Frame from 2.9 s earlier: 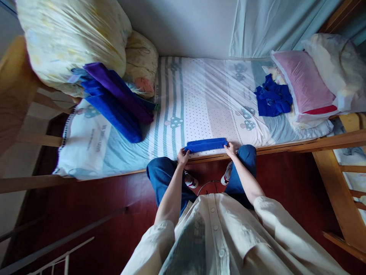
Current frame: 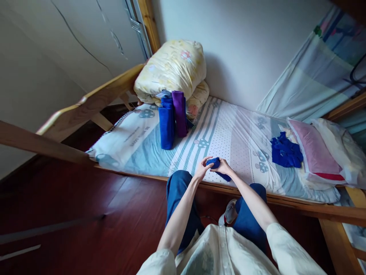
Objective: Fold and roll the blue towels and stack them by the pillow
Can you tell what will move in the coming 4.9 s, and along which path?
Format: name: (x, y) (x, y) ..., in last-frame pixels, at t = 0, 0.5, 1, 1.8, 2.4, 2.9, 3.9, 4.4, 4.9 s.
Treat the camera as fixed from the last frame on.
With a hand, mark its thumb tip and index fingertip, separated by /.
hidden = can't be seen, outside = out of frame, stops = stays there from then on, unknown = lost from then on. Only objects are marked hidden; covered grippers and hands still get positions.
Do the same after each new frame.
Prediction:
blue towel: (216, 166) (202, 138) (185, 122) (182, 123) (181, 122) stops
blue towel with white tag: (285, 156) (285, 156) (285, 156) (285, 156) (285, 156) (285, 156) (285, 156) (283, 156) (274, 169)
left hand: (213, 163)/(212, 157) (204, 152)/(200, 146) (189, 139)/(180, 134) (187, 137)/(177, 134) (186, 138)/(176, 135) (186, 143)/(173, 139) (223, 179)/(220, 168) (216, 179)/(216, 171) (219, 179)/(217, 169)
right hand: (210, 171)/(211, 161) (194, 134)/(200, 135) (173, 115)/(180, 116) (171, 115)/(178, 114) (171, 118)/(178, 115) (187, 124)/(193, 120) (278, 164)/(278, 160) (277, 152)/(277, 151) (274, 181)/(272, 180)

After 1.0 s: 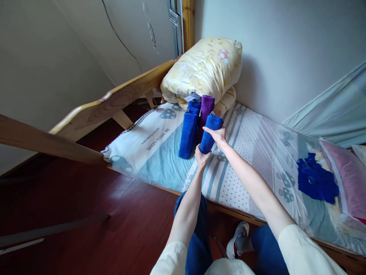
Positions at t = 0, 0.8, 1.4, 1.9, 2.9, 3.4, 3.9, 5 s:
blue towel: (210, 133) (205, 130) (204, 130) stops
blue towel with white tag: (315, 184) (315, 184) (315, 184) (315, 184) (315, 184) (311, 184) (307, 206) outside
left hand: (210, 151)/(201, 143) (207, 146)/(197, 141) (206, 147)/(196, 142) (206, 154)/(193, 147) (240, 202)/(237, 187) (231, 199)/(232, 189) (234, 199)/(233, 186) outside
right hand: (203, 126)/(209, 127) (197, 123)/(204, 121) (196, 126)/(203, 122) (212, 135)/(218, 131) (307, 195)/(307, 190) (304, 178)/(304, 176) (307, 221)/(303, 218) outside

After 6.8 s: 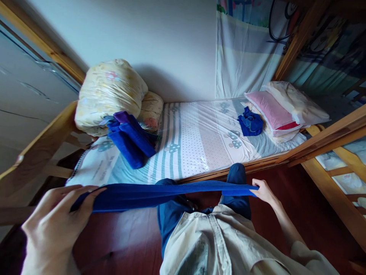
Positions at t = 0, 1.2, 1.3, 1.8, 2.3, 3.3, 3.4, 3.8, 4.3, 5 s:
blue towel with white tag: (169, 192) (181, 185) (181, 187) (182, 174) (193, 161) (197, 131) (198, 134) (199, 149) (201, 153) (196, 152)
left hand: (102, 186)/(97, 189) (95, 177)/(97, 178) (93, 179)/(95, 181) (84, 162)/(97, 163) (106, 168)/(110, 170) (136, 140)/(144, 139) (141, 148)/(149, 146) (160, 168)/(164, 168) (157, 178)/(162, 178) (188, 166)/(186, 160)
right hand: (252, 188)/(257, 190) (266, 182)/(278, 177) (269, 182)/(278, 178) (274, 147)/(278, 147) (275, 146)/(276, 144) (249, 128)/(246, 127) (246, 133)/(244, 133) (239, 153)/(237, 153) (243, 159)/(241, 158) (192, 157)/(192, 150)

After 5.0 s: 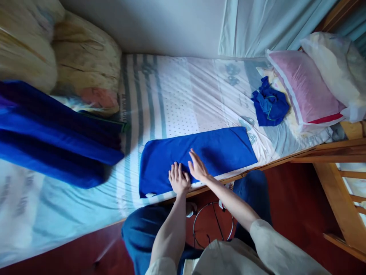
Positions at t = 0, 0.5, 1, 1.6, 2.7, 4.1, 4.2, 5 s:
left hand: (185, 172)/(181, 162) (184, 172)/(180, 162) (184, 173)/(180, 163) (185, 172)/(181, 162) (194, 163)/(197, 154) (150, 142)/(152, 135) (156, 146)/(157, 137) (180, 153)/(173, 141)
right hand: (190, 161)/(189, 150) (209, 159)/(204, 150) (241, 148)/(239, 141) (243, 144)/(244, 137) (196, 162)/(195, 151) stops

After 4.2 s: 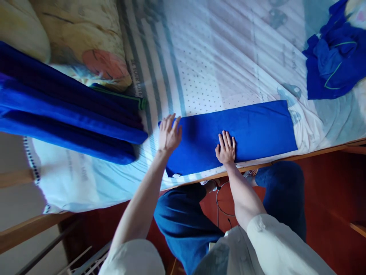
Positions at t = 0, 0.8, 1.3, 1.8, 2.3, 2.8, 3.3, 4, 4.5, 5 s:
left hand: (177, 125)/(177, 115) (203, 135)/(195, 120) (202, 135)/(195, 120) (203, 135)/(195, 121) (205, 135)/(196, 120) (204, 136)/(195, 122) (178, 163)/(167, 155) (215, 180)/(214, 165) (217, 177)/(219, 160) (221, 161)/(225, 154)
right hand: (218, 145)/(218, 133) (217, 145)/(218, 132) (243, 125)/(242, 114) (277, 113)/(282, 102) (261, 126)/(264, 114) (259, 130)/(262, 118) (277, 135)/(279, 124) (259, 164)/(254, 155) (232, 167)/(231, 166) (231, 159)/(233, 162)

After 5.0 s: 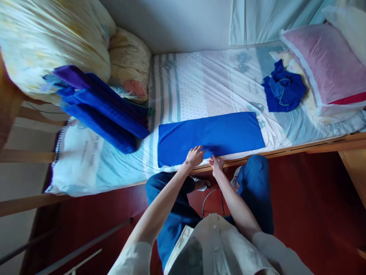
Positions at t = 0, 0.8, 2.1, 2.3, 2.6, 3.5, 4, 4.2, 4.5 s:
blue towel with white tag: (210, 137) (208, 138) (218, 142) (221, 131) (224, 131) (205, 201) (205, 139) (199, 108) (205, 125)
left hand: (202, 154)/(207, 151) (210, 118)/(211, 116) (197, 91)/(202, 92) (185, 81)/(190, 80) (161, 61)/(160, 58) (114, 194)/(134, 167) (154, 106)/(153, 106) (144, 95)/(147, 94) (177, 143)/(180, 140)
right hand: (211, 154)/(213, 157) (214, 155)/(213, 157) (249, 154)/(249, 150) (263, 146)/(264, 135) (292, 126)/(286, 115) (276, 167)/(271, 150) (244, 104)/(247, 97) (245, 97)/(247, 88) (237, 136)/(235, 133)

